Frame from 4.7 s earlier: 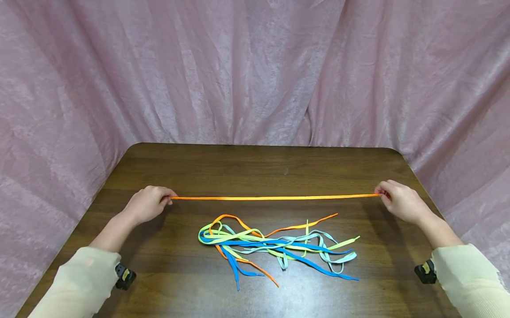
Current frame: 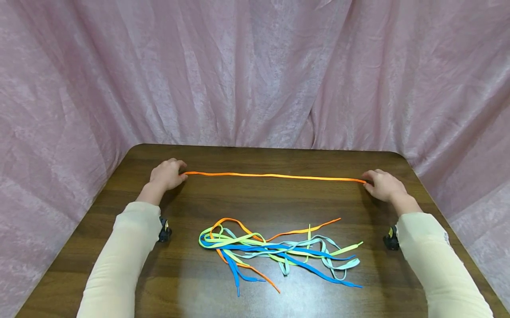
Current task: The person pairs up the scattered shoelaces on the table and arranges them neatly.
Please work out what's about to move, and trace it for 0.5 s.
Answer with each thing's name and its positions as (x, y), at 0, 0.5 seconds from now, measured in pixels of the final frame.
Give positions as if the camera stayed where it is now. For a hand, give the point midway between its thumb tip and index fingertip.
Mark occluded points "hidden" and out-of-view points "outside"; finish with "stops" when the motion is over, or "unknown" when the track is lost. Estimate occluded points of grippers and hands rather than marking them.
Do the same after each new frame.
left hand: (185, 171) (197, 171)
right hand: (360, 181) (348, 186)

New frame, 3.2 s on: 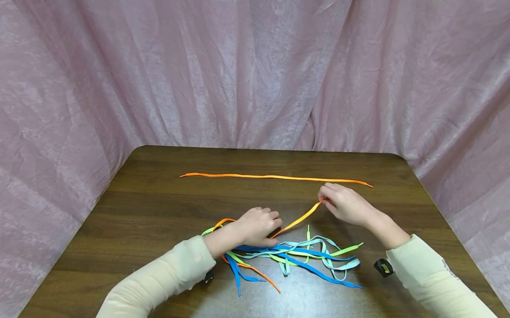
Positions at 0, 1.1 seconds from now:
left hand: (275, 235) (261, 230)

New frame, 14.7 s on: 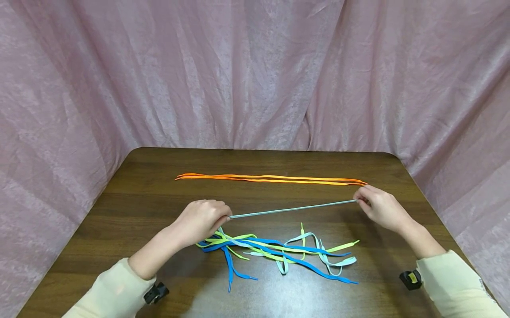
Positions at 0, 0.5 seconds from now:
pale mint-blue shoelace: (255, 214) (268, 203)
left hand: (227, 219) (207, 205)
right hand: (354, 200) (364, 199)

